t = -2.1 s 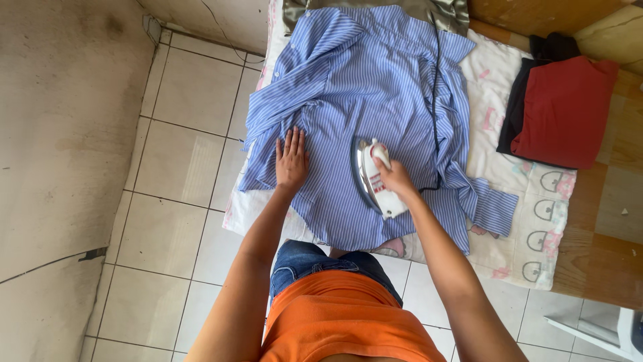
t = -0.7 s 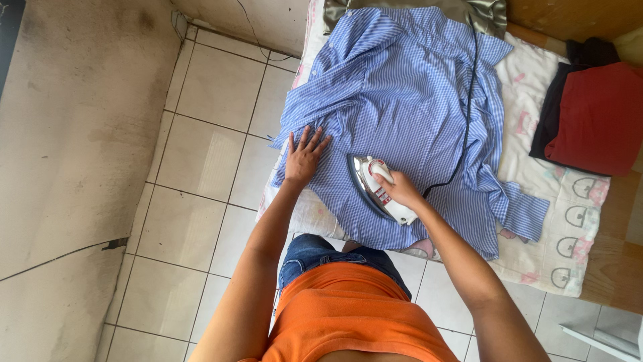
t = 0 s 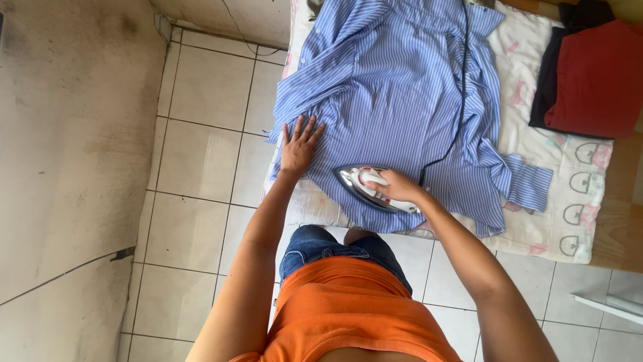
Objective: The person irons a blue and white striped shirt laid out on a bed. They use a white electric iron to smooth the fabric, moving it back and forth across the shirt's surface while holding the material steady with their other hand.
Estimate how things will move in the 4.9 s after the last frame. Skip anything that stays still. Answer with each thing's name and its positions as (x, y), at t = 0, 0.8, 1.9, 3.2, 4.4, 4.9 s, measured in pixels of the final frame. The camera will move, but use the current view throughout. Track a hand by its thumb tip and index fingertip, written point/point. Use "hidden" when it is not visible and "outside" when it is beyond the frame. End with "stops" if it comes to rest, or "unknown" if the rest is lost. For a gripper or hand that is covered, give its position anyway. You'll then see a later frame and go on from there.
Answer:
white electric iron: (376, 189) (366, 196) (361, 194) (411, 197) (392, 176) (386, 133)
left hand: (315, 144)/(323, 124) (316, 143)/(321, 124) (315, 142)/(320, 124) (296, 150)/(309, 128) (310, 150)/(320, 127) (317, 149)/(319, 129)
right hand: (366, 185)/(377, 187) (355, 199)/(363, 193) (350, 198)/(351, 188) (401, 192)/(406, 189) (386, 161)/(392, 166) (385, 108)/(388, 126)

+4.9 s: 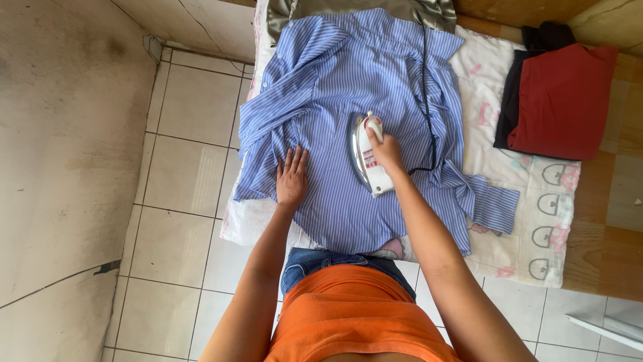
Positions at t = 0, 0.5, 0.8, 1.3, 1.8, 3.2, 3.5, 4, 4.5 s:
white electric iron: (370, 154) (370, 157) (365, 185) (357, 141) (370, 168) (386, 127) (380, 149) (372, 134) (368, 165)
blue and white striped shirt: (357, 129) (357, 129) (357, 129) (357, 129) (357, 129) (359, 131) (354, 135) (349, 138) (357, 146)
left hand: (303, 169)/(304, 150) (303, 168)/(305, 150) (305, 167)/(306, 149) (305, 167)/(306, 149) (306, 166)/(306, 148) (327, 91)/(326, 73) (328, 63)/(322, 52) (321, 76)/(324, 60) (319, 146)/(321, 125)
right hand: (368, 130)/(372, 146) (369, 132)/(369, 150) (362, 165)/(366, 182) (356, 114)/(358, 134) (366, 145)/(370, 164) (389, 101)/(389, 121) (378, 130)/(377, 148) (370, 111)/(372, 130) (365, 144)/(366, 159)

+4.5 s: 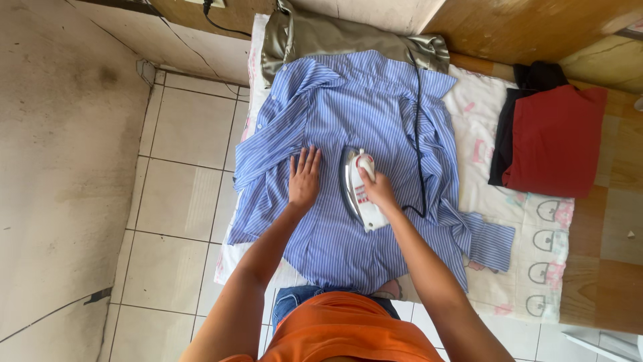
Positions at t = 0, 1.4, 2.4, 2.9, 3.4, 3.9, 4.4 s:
white electric iron: (364, 189) (397, 230) (402, 262) (404, 260) (415, 262) (378, 273) (399, 268)
blue and white striped shirt: (350, 169) (350, 169) (360, 186) (363, 187) (369, 190) (360, 195) (371, 189)
left hand: (316, 171)/(317, 151) (328, 231)/(325, 210) (306, 258)/(283, 246) (294, 267)/(293, 244) (305, 257)/(288, 243) (296, 250)/(276, 235) (309, 240)/(307, 222)
right hand: (360, 169)/(362, 184) (389, 221)/(395, 222) (398, 267)/(399, 253) (397, 265)/(403, 253) (409, 269)/(417, 258) (369, 284)/(377, 271) (387, 274)/(395, 260)

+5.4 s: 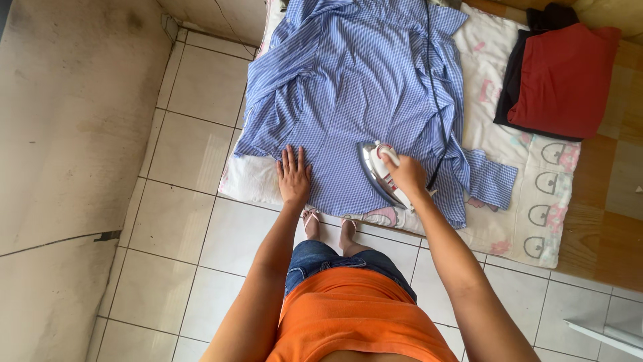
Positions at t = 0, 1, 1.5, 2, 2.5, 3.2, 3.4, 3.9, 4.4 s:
white electric iron: (387, 176) (398, 165) (395, 143) (392, 173) (369, 138) (368, 149) (361, 144) (341, 155) (332, 163)
left hand: (309, 166)/(299, 148) (335, 164)/(328, 143) (333, 165)/(325, 144) (323, 167)/(312, 148) (308, 161)/(299, 141) (306, 148)/(306, 128) (302, 144)/(304, 125) (295, 137)/(298, 120) (290, 138)/(296, 118)
right hand: (382, 156)/(394, 165) (398, 142)/(404, 157) (397, 114)/(399, 133) (387, 155)/(393, 164) (363, 112)/(371, 133) (370, 119)/(371, 143) (365, 116)/(364, 136) (341, 128)/(344, 150) (328, 139)/(334, 159)

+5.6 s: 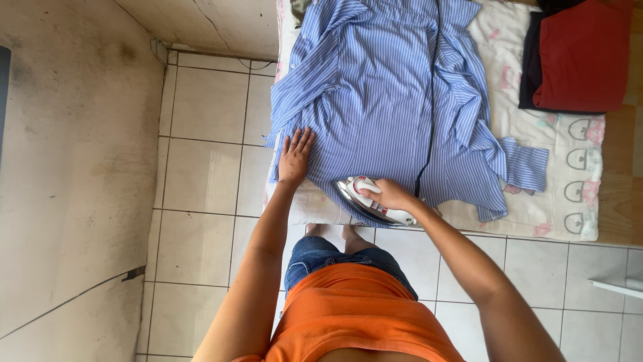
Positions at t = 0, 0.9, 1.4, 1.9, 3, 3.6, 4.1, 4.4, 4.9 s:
white electric iron: (374, 201) (398, 211) (413, 175) (376, 158) (400, 161) (408, 156) (418, 167) (421, 165) (433, 163)
left hand: (301, 151)/(312, 132) (302, 152)/(308, 133) (333, 167)/(330, 147) (334, 164)/(329, 144) (332, 165)/(327, 145) (333, 161)/(329, 140) (343, 155)/(337, 134) stops
right hand: (359, 194)/(367, 196) (388, 206)/(399, 210) (412, 156)/(417, 173) (374, 139)/(374, 154) (397, 140)/(398, 156) (409, 134)/(408, 148) (420, 146)/(418, 158) (423, 144)/(421, 158) (437, 140)/(435, 154)

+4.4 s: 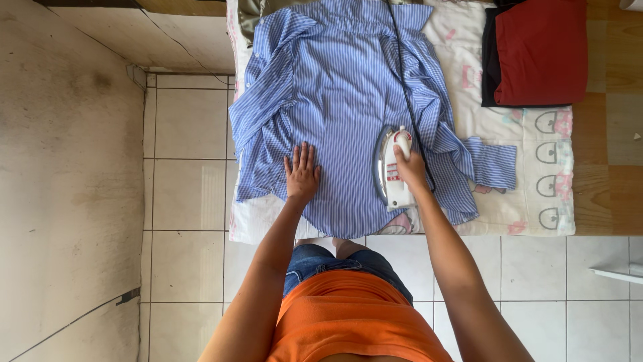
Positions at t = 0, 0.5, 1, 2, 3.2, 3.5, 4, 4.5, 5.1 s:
white electric iron: (396, 168) (408, 164) (407, 168) (395, 177) (372, 155) (369, 170) (367, 152) (361, 141) (354, 118)
right hand: (395, 147)/(396, 161) (408, 142)/(409, 156) (408, 146)/(408, 160) (392, 157)/(398, 170) (370, 132)/(373, 146) (366, 149)/(371, 163) (363, 129)/(366, 144) (357, 118)/(363, 133) (349, 91)/(355, 106)

